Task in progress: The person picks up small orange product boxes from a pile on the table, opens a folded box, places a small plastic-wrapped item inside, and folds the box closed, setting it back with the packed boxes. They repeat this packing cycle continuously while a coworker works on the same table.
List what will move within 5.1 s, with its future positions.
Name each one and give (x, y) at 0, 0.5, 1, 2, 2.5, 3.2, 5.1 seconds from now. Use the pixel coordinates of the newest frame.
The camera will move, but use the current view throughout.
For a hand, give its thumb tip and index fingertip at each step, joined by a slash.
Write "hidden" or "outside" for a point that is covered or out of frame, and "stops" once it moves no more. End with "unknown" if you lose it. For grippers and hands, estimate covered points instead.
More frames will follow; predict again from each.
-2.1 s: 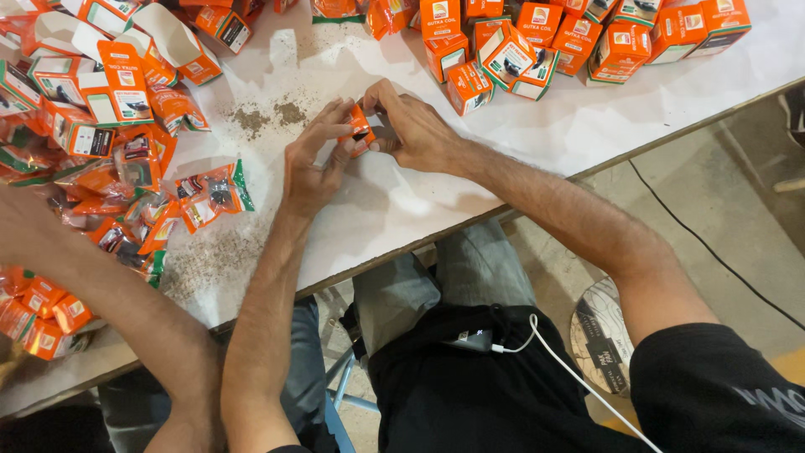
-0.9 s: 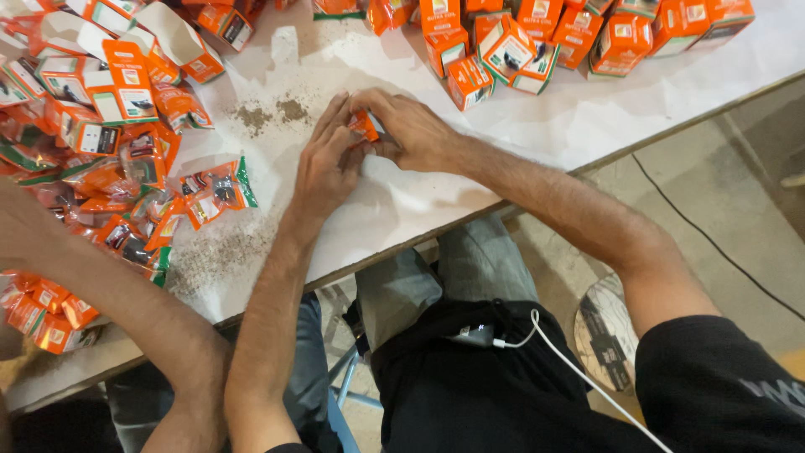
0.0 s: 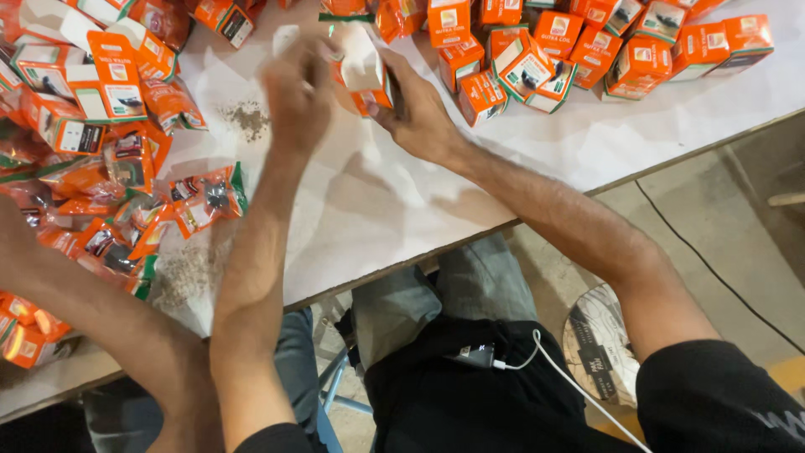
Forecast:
small orange product box: (365, 78) (368, 109) (378, 130) (377, 133) (363, 132) (362, 133) hidden
orange and green plastic packet: (346, 9) (346, 35) (338, 110) (363, 135) (362, 129) hidden hidden
bunch of closed orange boxes: (572, 53) (572, 53) (572, 53) (572, 53) (572, 53) (572, 53) (599, 27)
left hand: (316, 44)/(323, 45) (347, 45)/(343, 5) (338, 131)/(337, 131) (360, 139)/(356, 125) (352, 118)/(340, 115) (361, 145)/(353, 120) (483, 26)/outside
right hand: (367, 114)/(374, 52) (376, 139)/(376, 87) (373, 161)/(364, 112) (365, 164)/(361, 110) (372, 156)/(366, 105) (373, 157)/(372, 113) (651, 81)/(759, 1)

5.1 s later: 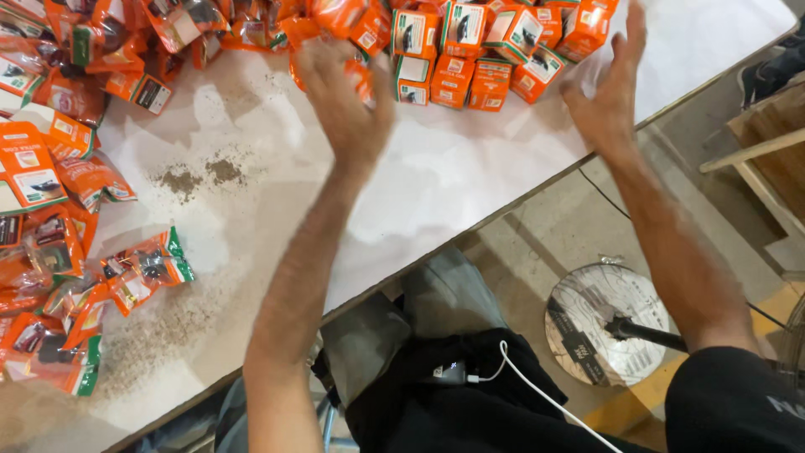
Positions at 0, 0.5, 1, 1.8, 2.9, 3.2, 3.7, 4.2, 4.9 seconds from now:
small orange product box: hidden hidden hidden (363, 126) (338, 161) (336, 161) (331, 159) (317, 153) (331, 163)
orange and green plastic packet: hidden hidden hidden (323, 53) (326, 164) (319, 156) (321, 153) hidden hidden
left hand: (392, 60)/(350, 37) (445, 17)/outside (232, 104)/(146, 73) (324, 33)/(301, 27) (344, 185)/(333, 170) (327, 154)/(313, 143) (322, 148)/(313, 144) (316, 141)/(308, 152) (334, 177)/(325, 151)
right hand: (557, 86)/(628, 8) (490, 129)/(573, 23) (561, 115)/(628, 49) (359, 157)/(370, 105) (342, 193)/(332, 158) (337, 199)/(329, 154) (338, 194)/(323, 146) (344, 183)/(318, 139) (339, 182)/(344, 142)

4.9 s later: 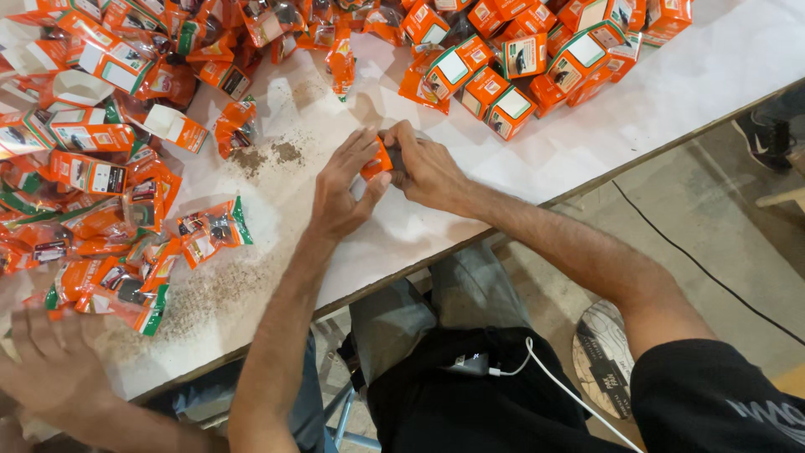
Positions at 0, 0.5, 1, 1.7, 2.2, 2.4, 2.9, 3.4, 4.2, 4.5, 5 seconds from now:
small orange product box: (175, 127) (175, 127) (174, 124) (358, 155) (380, 159) (380, 165) (375, 164) (358, 170) (371, 169) (402, 45) hidden
orange and green plastic packet: (235, 127) (235, 127) (235, 127) (267, 131) (359, 156) (364, 166) (361, 157) (352, 161) hidden hidden hidden
left hand: (380, 171)/(375, 145) (377, 179)/(377, 168) (201, 126)/(158, 104) (267, 140)/(257, 123) (361, 165)/(351, 144) (368, 185)/(358, 154) (355, 161)/(326, 137) (335, 158)/(347, 155) (376, 188)/(371, 177) (290, 126)/(264, 101) (357, 131)/(357, 102)
right hand: (383, 178)/(392, 141) (384, 183)/(373, 134) (383, 144)/(386, 87) (373, 184)/(363, 119) (374, 191)/(363, 141) (373, 190)/(361, 144) (373, 193)/(363, 145) (378, 187)/(362, 155) (381, 186)/(366, 150) (385, 108)/(409, 39) (373, 130)/(374, 100)

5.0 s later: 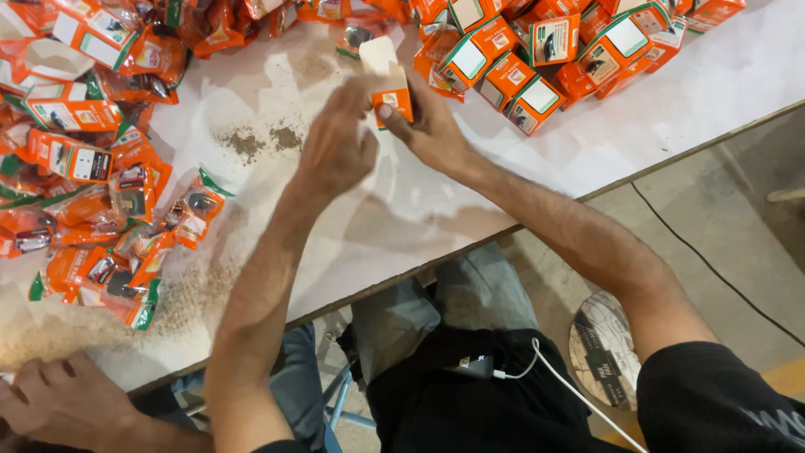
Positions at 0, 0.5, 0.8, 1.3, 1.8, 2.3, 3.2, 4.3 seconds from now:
small orange product box: (390, 96) (389, 115) (374, 141) (379, 144) (373, 141) (362, 148) (376, 146) hidden
orange and green plastic packet: (362, 34) (344, 62) (301, 113) (370, 145) (359, 136) (357, 143) hidden hidden
left hand: (363, 114)/(364, 82) (355, 81)/(361, 52) (321, 136)/(293, 98) (375, 163)/(367, 141) (364, 136)/(340, 123) (338, 135)/(352, 138) (373, 164)/(371, 154) unknown
right hand: (381, 114)/(382, 79) (392, 143)/(396, 94) (377, 176)/(373, 128) (372, 177)/(369, 132) (377, 172)/(374, 110) (391, 168)/(368, 131) (383, 170)/(375, 127) (354, 152)/(356, 86)

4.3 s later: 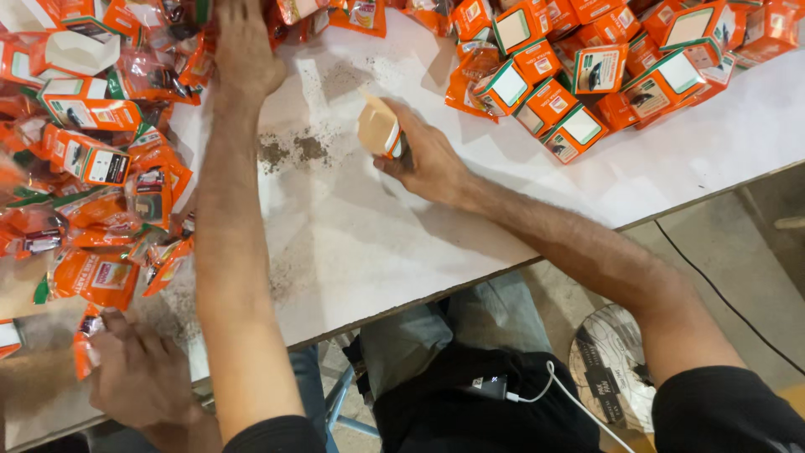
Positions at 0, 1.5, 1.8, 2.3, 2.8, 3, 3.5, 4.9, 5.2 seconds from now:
small orange product box: (382, 131) (396, 154) (383, 149) (384, 165) (387, 163) (393, 169) hidden hidden hidden
small orange product box: hidden hidden hidden hidden hidden hidden hidden (385, 125) (381, 156)
orange and green plastic packet: (213, 213) (213, 213) (213, 213) (213, 213) (213, 213) (213, 213) (213, 213) hidden (275, 183)
right hand: (377, 162)/(384, 96) (397, 184)/(397, 131) (394, 184)/(393, 122) (399, 188)/(384, 157) (394, 184)/(402, 146) (399, 185)/(396, 152) (416, 86)/(460, 26) (378, 158)/(378, 107) (379, 186)/(376, 143)

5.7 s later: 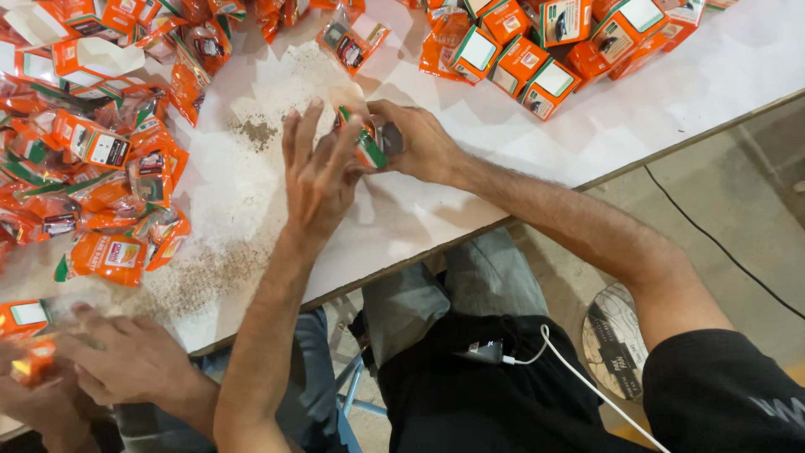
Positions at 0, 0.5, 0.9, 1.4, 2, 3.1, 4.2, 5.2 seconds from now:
small orange product box: (377, 138) (378, 139) (359, 140) (361, 139) (371, 136) hidden hidden hidden
small orange product box: (88, 58) (88, 58) (88, 58) (88, 58) (88, 58) (342, 95) (383, 134) (361, 140)
orange and green plastic packet: (353, 40) (353, 40) (353, 40) (353, 40) (353, 40) (353, 40) (362, 130) (359, 135)
left hand: (368, 158)/(349, 120) (362, 130)/(329, 101) (355, 128)/(359, 112) (355, 126)/(356, 111) (370, 152)/(364, 144) (331, 91)/(312, 63) (369, 139)/(355, 118) (337, 130)/(350, 123)
right hand: (368, 166)/(366, 119) (370, 168)/(366, 111) (385, 160)/(365, 107) (381, 159)/(370, 130) (381, 160)/(376, 118) (363, 154)/(370, 70) (382, 157)/(365, 113) (379, 156)/(360, 125)

